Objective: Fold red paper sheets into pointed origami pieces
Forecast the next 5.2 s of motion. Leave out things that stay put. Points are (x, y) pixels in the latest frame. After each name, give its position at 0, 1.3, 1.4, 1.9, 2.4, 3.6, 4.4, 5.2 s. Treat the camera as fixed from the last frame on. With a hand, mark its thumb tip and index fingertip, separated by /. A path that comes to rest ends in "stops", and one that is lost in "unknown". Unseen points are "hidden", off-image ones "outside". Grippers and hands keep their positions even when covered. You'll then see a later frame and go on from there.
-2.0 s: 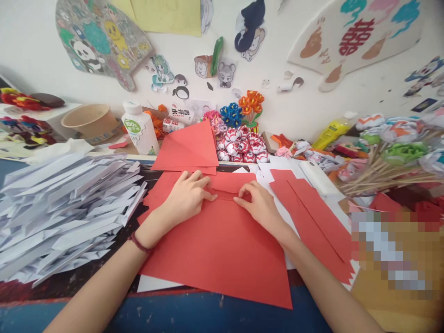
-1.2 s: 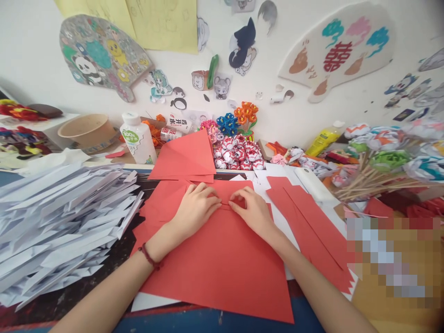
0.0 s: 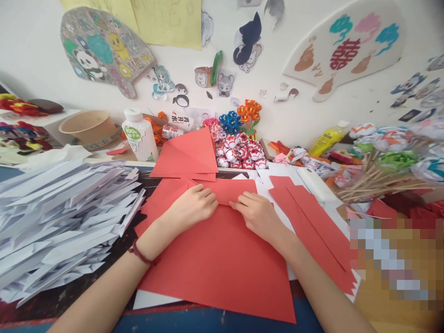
narrow folded red paper strip: (224, 203) (225, 201) (225, 202) (228, 207) (228, 201) (155, 218) (165, 211) (125, 203)
left hand: (213, 202)/(209, 208) (218, 200)/(211, 204) (219, 201)/(213, 205) (222, 206)/(219, 210) (220, 200)/(217, 204) (138, 242)/(138, 236) (155, 224)/(154, 225) (178, 207)/(174, 206)
right hand: (241, 204)/(234, 210) (237, 201)/(232, 204) (235, 202)/(231, 205) (233, 205)/(233, 216) (238, 201)/(237, 209) (198, 221)/(185, 215) (206, 205)/(200, 201) (212, 204)/(205, 201)

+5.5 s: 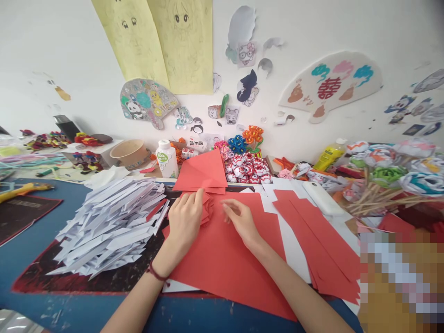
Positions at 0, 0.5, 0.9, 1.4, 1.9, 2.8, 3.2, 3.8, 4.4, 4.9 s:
small red paper sheet with creases: (202, 209) (226, 195) (224, 206) (232, 205) (236, 218) (235, 224) stops
left hand: (198, 201)/(203, 194) (226, 195)/(227, 197) (225, 199)/(221, 204) (226, 209)/(225, 213) (221, 219)/(221, 226) (224, 234)/(235, 226) (225, 234)/(234, 225) (224, 235)/(233, 226) (224, 235)/(233, 226) (225, 228)/(233, 223)
right hand: (224, 205)/(220, 202) (230, 199)/(230, 205) (232, 199)/(235, 208) (232, 211)/(233, 198) (246, 223)/(246, 229) (247, 227)/(239, 224) (252, 233)/(240, 228) stops

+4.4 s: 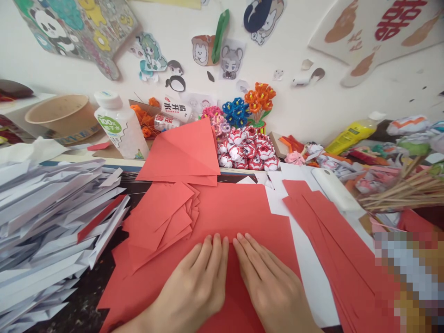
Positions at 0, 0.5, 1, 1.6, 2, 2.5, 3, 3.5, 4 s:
small red paper sheet with creases: (231, 242) (231, 241) (234, 232) (247, 208) (242, 232) (240, 240) (238, 243) (234, 248) (234, 256)
left hand: (213, 266)/(228, 245) (216, 256)/(228, 241) (220, 234)/(218, 237) (243, 222)/(241, 210) (237, 217)/(233, 219) (233, 215)/(229, 219) (232, 215)/(227, 219) (229, 214)/(227, 220) (239, 221)/(225, 241)
right hand: (254, 262)/(236, 246) (256, 260)/(237, 243) (257, 241)/(251, 219) (251, 202)/(239, 186) (240, 212)/(243, 216) (232, 223)/(239, 227) (238, 220)/(236, 215) (240, 222)/(237, 222) (247, 217)/(242, 226)

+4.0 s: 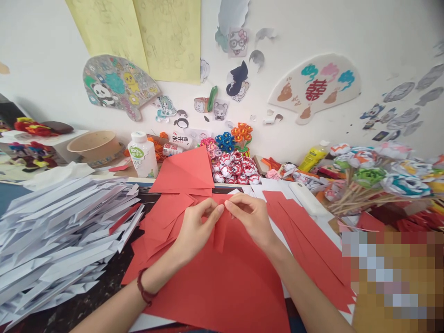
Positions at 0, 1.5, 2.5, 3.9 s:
small red paper sheet with creases: (221, 228) (222, 224) (235, 206) (236, 220)
left hand: (223, 206)/(216, 221) (223, 205)/(222, 216) (225, 218)/(224, 229) (221, 207)/(219, 220)
right hand: (227, 202)/(226, 210) (228, 201)/(227, 207) (250, 189)/(246, 192) (237, 194)/(236, 197)

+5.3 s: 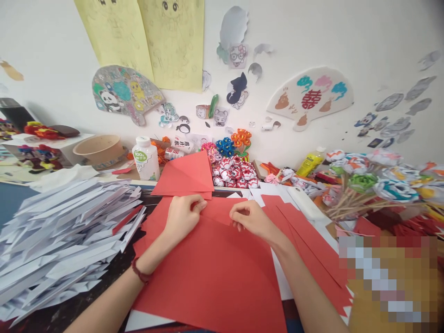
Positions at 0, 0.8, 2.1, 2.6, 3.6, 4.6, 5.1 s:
small red paper sheet with creases: (219, 215) (229, 200) (224, 244) (225, 245) (230, 244) stops
left hand: (202, 202)/(200, 211) (227, 206)/(225, 201) (213, 223)/(211, 231) (216, 226)/(217, 235) (222, 227)/(224, 232) (221, 227)/(225, 227) (220, 229)/(224, 232)
right hand: (234, 216)/(234, 224) (229, 203)/(224, 196) (225, 226)/(236, 235) (231, 223)/(235, 232) (239, 223)/(231, 227) (238, 229)/(229, 231) (236, 228)/(230, 235)

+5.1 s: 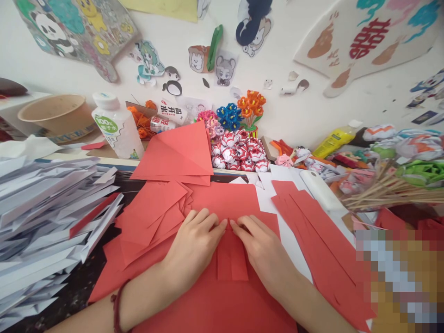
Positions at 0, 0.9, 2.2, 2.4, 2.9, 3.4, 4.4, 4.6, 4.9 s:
small red paper sheet with creases: (232, 251) (231, 250) (232, 250) (232, 251) (232, 251) (231, 251) (234, 255) (227, 263) (232, 244)
left hand: (220, 229)/(224, 230) (218, 233)/(224, 228) (216, 235)/(225, 223) (217, 236)/(226, 223) (217, 237)/(226, 230) (223, 236)/(218, 238) (222, 230)/(219, 234) (221, 232)/(222, 238) (229, 234)/(224, 232)
right hand: (240, 229)/(232, 235) (246, 230)/(232, 230) (248, 231)/(233, 220) (244, 231)/(231, 223) (255, 242)/(238, 232) (253, 247)/(233, 228) (235, 224)/(237, 229) (232, 233)/(234, 231) (244, 220)/(248, 229)

